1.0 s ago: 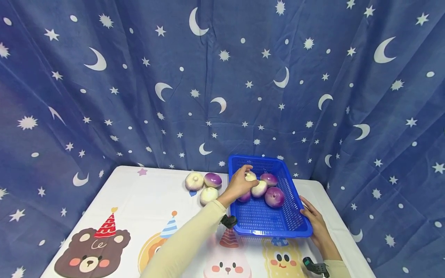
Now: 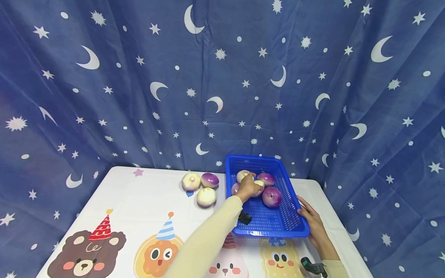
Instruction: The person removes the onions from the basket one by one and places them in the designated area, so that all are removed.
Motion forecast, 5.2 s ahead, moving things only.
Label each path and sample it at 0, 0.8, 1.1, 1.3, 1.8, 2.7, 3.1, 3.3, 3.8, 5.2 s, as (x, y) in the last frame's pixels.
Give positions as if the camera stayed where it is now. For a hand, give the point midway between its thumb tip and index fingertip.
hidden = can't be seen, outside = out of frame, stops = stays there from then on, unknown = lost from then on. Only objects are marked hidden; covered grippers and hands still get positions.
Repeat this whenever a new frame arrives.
white and purple onion: (257, 188) (258, 189) (258, 190) (258, 189) (257, 188) (258, 176) (249, 175) (243, 176) (229, 181) (190, 188)
left hand: (258, 183) (261, 191) (260, 191) unknown

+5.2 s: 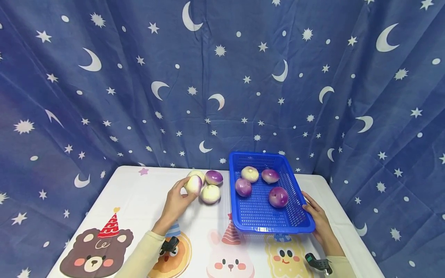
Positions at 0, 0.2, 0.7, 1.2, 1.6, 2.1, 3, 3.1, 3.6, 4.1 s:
white and purple onion: (193, 185) (191, 186) (192, 191) stops
left hand: (193, 185) (191, 186) (191, 191) (194, 193) (193, 188) (206, 183) (245, 179) (252, 178) (273, 173) (280, 176)

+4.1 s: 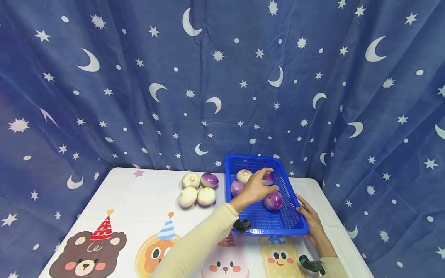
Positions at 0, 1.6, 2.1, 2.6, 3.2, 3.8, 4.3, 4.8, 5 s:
large purple onion: (273, 200) hidden (273, 202) (277, 197) (277, 192) (266, 189) (250, 188) (231, 190) (224, 190)

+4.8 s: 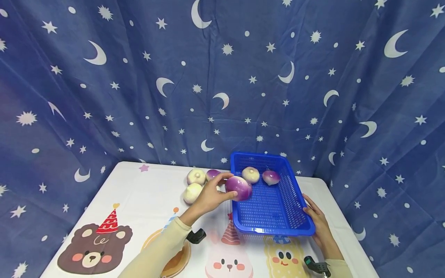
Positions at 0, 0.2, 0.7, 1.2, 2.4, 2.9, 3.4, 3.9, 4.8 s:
large purple onion: (238, 188) (230, 188) (220, 198) (214, 206) (210, 212) (209, 212) (206, 209) stops
left hand: (234, 184) (228, 185) (218, 194) (212, 201) (209, 207) (204, 204) (203, 196) (222, 180) (258, 166)

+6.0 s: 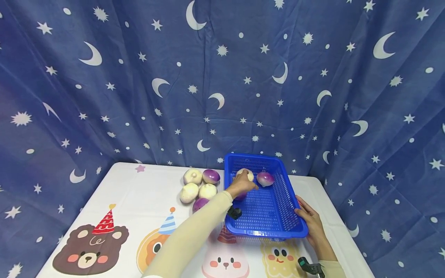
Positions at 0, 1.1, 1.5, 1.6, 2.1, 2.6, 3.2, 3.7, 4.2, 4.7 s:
light purple onion: (240, 194) (247, 195) (252, 192) (253, 191) (253, 188) (247, 185) (231, 182) (214, 178) (194, 177) (180, 175)
left hand: (253, 180) (252, 194) (256, 190) (256, 189) (256, 185) (251, 182) (234, 178) (217, 175) (195, 174) (180, 171)

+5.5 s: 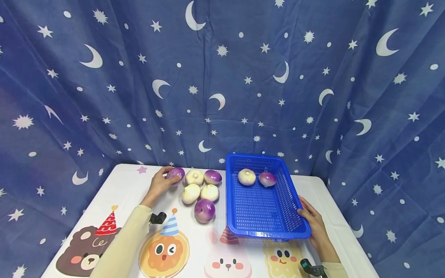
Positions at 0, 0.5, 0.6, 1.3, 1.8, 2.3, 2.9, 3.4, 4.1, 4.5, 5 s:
left hand: (175, 171) (175, 172) (175, 172) (174, 174) (173, 172) (171, 169) (181, 167) (197, 164) (225, 160) (237, 160) (246, 159)

